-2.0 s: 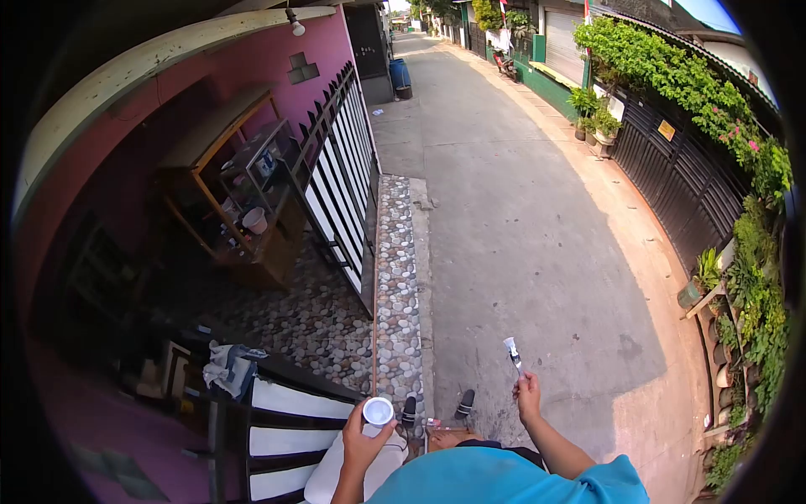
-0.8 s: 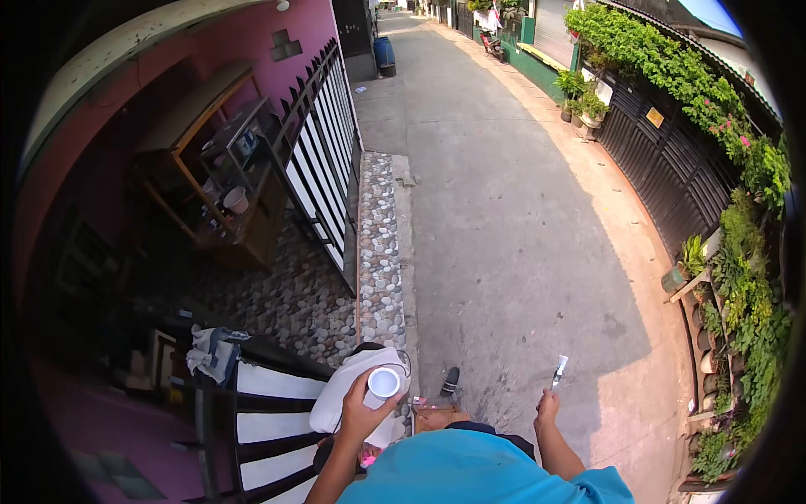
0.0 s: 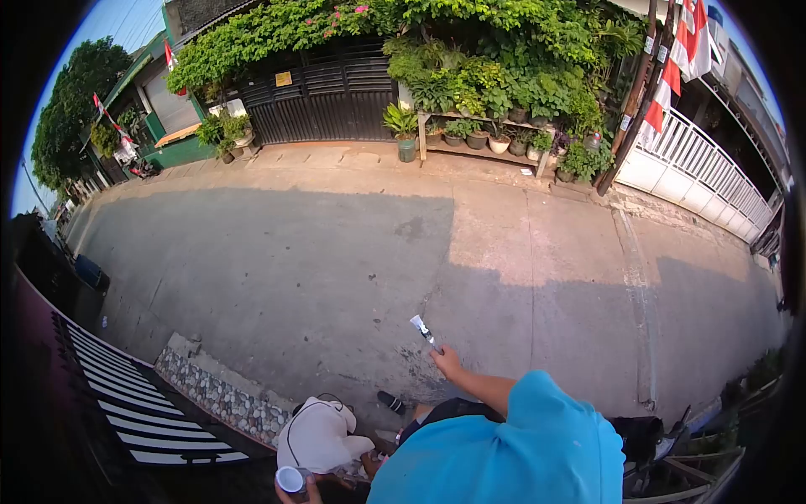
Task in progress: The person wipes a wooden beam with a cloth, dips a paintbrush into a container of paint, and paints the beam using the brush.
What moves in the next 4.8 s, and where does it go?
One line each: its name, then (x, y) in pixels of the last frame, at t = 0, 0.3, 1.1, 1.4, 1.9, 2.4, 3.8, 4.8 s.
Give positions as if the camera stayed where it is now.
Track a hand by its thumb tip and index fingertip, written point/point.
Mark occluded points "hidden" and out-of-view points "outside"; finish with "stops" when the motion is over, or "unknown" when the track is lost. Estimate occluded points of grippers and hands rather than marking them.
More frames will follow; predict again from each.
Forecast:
small cup of white paint: (291, 483) (295, 476) (293, 478) (293, 479) outside outside outside outside
paintbrush with orange-tipped handle: (428, 335) (446, 342) (446, 341) (441, 342) (397, 346) (334, 380) hidden hidden
left hand: (314, 475)/(283, 472) (318, 470)/(287, 468) (315, 474)/(283, 470) (315, 474)/(284, 470) outside outside outside unknown
right hand: (429, 351)/(436, 351) (445, 355)/(451, 356) (444, 353)/(452, 354) (441, 355)/(449, 356) (400, 360)/(408, 357) (345, 392)/(350, 389) outside unknown

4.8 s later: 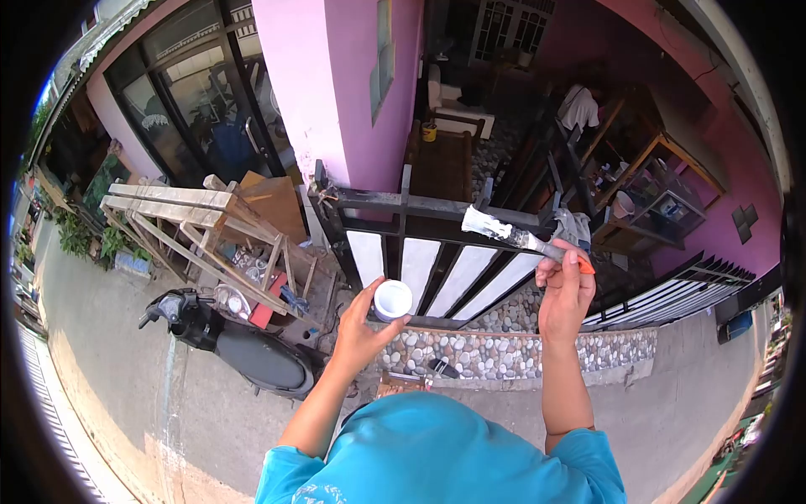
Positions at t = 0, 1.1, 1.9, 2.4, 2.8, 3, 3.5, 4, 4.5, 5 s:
small cup of white paint: (392, 301) (393, 311) (398, 303) (404, 298) (405, 291) (407, 289) (409, 282) (404, 288) (367, 313) (357, 316)
paintbrush with orange-tipped handle: (526, 241) (424, 292) (451, 288) (453, 305) (468, 290) (466, 285) (459, 279) (556, 184) hidden hidden
left hand: (404, 321)/(380, 279) (406, 329)/(385, 293) (412, 322)/(391, 284) (417, 317)/(396, 278) (417, 311)/(395, 271) (419, 308)/(397, 267) (424, 300)/(402, 261) (424, 308)/(400, 270) (384, 330)/(363, 296) (371, 331)/(350, 300)
right hand: (574, 252)/(557, 242) (428, 287)/(431, 284) (470, 277)/(461, 279) (469, 322)/(462, 311) (505, 292)/(490, 286) (504, 283)/(489, 280) (495, 280)/(483, 283) (593, 204)/(580, 201) unknown

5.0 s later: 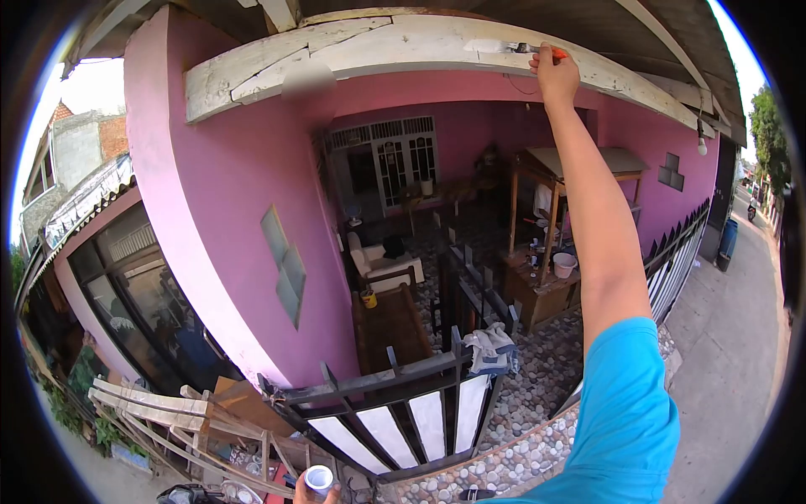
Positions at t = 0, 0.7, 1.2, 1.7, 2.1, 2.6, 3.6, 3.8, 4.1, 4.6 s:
paintbrush with orange-tipped handle: (529, 49) (500, 28) (490, 18) (553, 48) (482, 43) (530, 63) (506, 68) (453, 66) (497, 55) (365, 55)
left hand: (334, 490)/(310, 471) (334, 498)/(308, 481) (338, 501)/(311, 483) (335, 500)/(310, 483) (340, 496)/(317, 478) (346, 497)/(322, 478) (343, 497)/(318, 477) (345, 496)/(321, 477) (341, 499)/(317, 480) outside/(313, 489)
right hand: (543, 44)/(539, 50) (514, 18)/(508, 27) (494, 14)/(498, 18) (551, 40)/(555, 44) (499, 37)/(494, 45) (531, 59)/(533, 61) (508, 72)/(509, 70) (464, 67)/(460, 65) (503, 56)/(503, 56) (374, 54)/(374, 56)

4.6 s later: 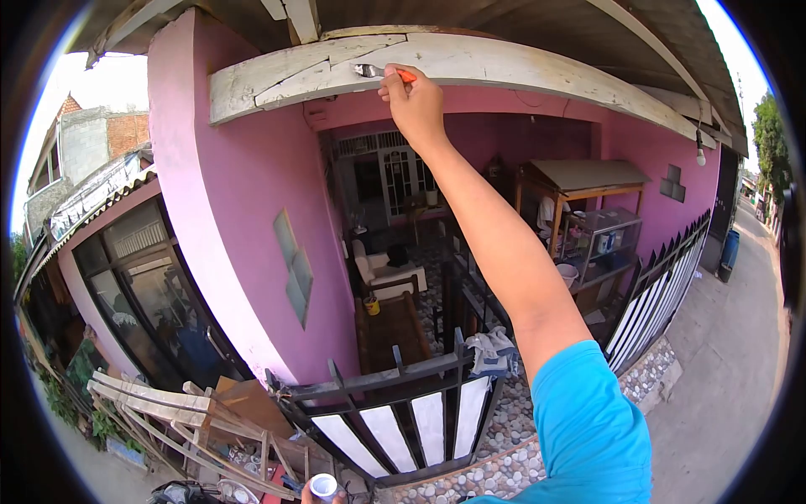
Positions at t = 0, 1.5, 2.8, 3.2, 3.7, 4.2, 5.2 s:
small cup of white paint: (324, 488) (319, 487) (329, 479) (333, 477) (330, 478) (333, 479) (337, 477)
paintbrush with orange-tipped handle: (384, 72) outside outside outside (609, 27) outside (606, 29)
right hand: (393, 72)/(392, 73) outside (521, 0)/outside (582, 11)/(580, 7) (608, 33)/(605, 32) outside (600, 34)/(595, 31)

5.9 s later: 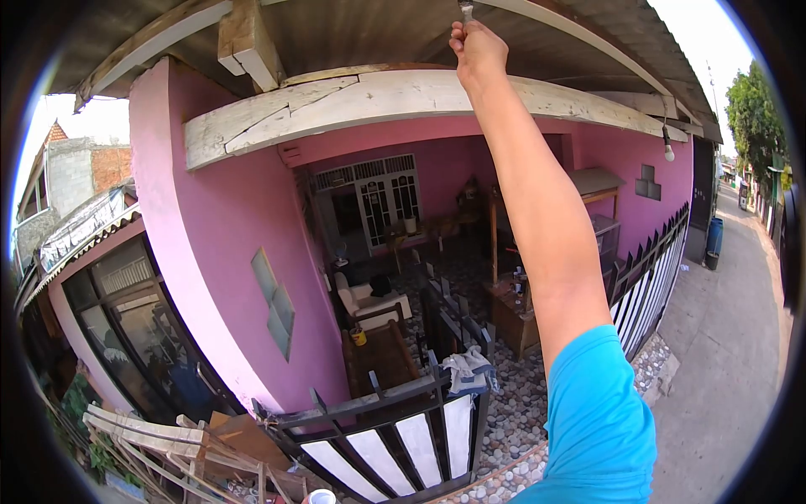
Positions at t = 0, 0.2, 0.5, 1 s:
paintbrush with orange-tipped handle: (467, 14) (444, 13) (405, 13) (392, 7)
right hand: (469, 23)/(463, 20) (444, 20)/(438, 17) (406, 21)/(399, 17) (402, 20)/(406, 13)

